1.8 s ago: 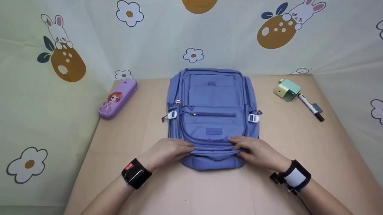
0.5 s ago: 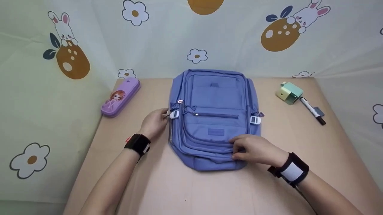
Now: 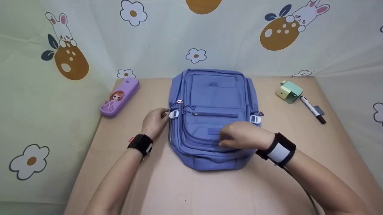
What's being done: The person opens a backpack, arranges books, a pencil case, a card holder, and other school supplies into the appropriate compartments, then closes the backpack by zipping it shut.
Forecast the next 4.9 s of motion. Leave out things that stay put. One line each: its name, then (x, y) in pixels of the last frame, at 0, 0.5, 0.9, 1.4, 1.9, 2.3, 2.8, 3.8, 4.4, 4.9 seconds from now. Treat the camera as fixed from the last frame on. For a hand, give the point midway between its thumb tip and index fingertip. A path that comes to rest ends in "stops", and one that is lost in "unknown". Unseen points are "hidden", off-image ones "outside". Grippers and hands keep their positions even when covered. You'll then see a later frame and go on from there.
left hand: (166, 115) (167, 116) (167, 115) (166, 117) (166, 124) (165, 131) (165, 131) (164, 135) (165, 145) (165, 145)
right hand: (218, 145) (187, 121) (175, 116) (175, 117) (175, 117) (175, 118) (176, 124) (198, 154) (196, 152) (197, 149)

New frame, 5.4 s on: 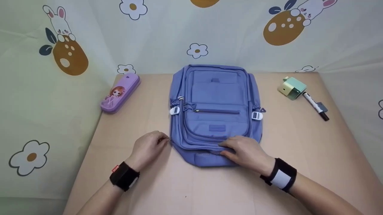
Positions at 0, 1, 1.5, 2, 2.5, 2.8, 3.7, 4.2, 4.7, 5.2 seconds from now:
left hand: (166, 142) (181, 155) (180, 154) (180, 155) (188, 156) (195, 159) (201, 158) (205, 161) (223, 161) (215, 154)
right hand: (217, 151) (218, 145) (230, 150) (242, 148) (241, 142) (240, 142) (249, 145) stops

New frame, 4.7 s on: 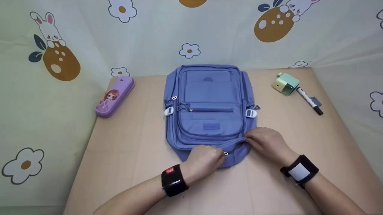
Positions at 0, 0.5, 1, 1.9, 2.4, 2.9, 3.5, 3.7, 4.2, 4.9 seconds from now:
left hand: (218, 160) (210, 153) (205, 148) (205, 148) (204, 148) (206, 150) (229, 147) (227, 146) (226, 147) (241, 142)
right hand: (243, 140) (243, 141) (242, 143) (229, 155) (243, 150) (247, 148) (248, 151) (250, 150) (259, 140) (258, 139)

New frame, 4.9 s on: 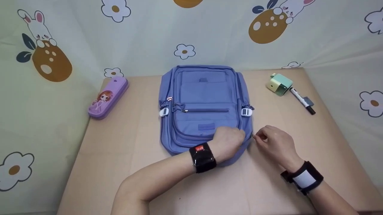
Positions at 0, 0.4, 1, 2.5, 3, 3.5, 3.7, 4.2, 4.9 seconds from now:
left hand: (236, 142) (233, 142) (233, 142) (232, 144) (233, 144) (231, 151) (222, 149) (166, 110) (167, 100)
right hand: (254, 139) (255, 133) (253, 120) (249, 109) (252, 109) (246, 120) (245, 124) (230, 114) (180, 97)

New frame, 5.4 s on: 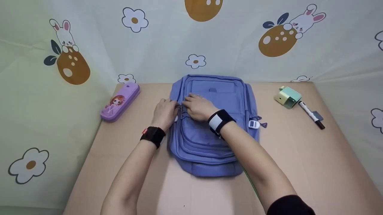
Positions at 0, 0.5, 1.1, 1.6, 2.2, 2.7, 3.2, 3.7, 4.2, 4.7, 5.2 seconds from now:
left hand: (176, 108) (175, 111) (174, 127) (174, 127) (174, 127) (172, 135) (174, 144) (173, 143) (173, 144) (181, 153) (181, 152)
right hand: (183, 106) (182, 108) (182, 109) (182, 113) (201, 154) (202, 150) (201, 151) (222, 153) (221, 156) (223, 151) (225, 154)

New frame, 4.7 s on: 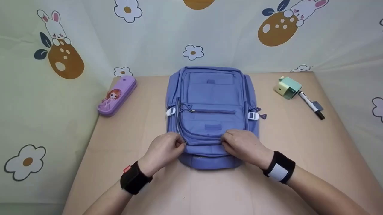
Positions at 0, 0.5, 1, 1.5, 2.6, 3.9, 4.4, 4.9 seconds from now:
left hand: (180, 146) (179, 145) (177, 147) (194, 150) (182, 139) (184, 142) (184, 142) (194, 144)
right hand: (222, 144) (224, 146) (231, 148) (232, 142) (231, 143) (212, 154) (241, 147) (246, 145)

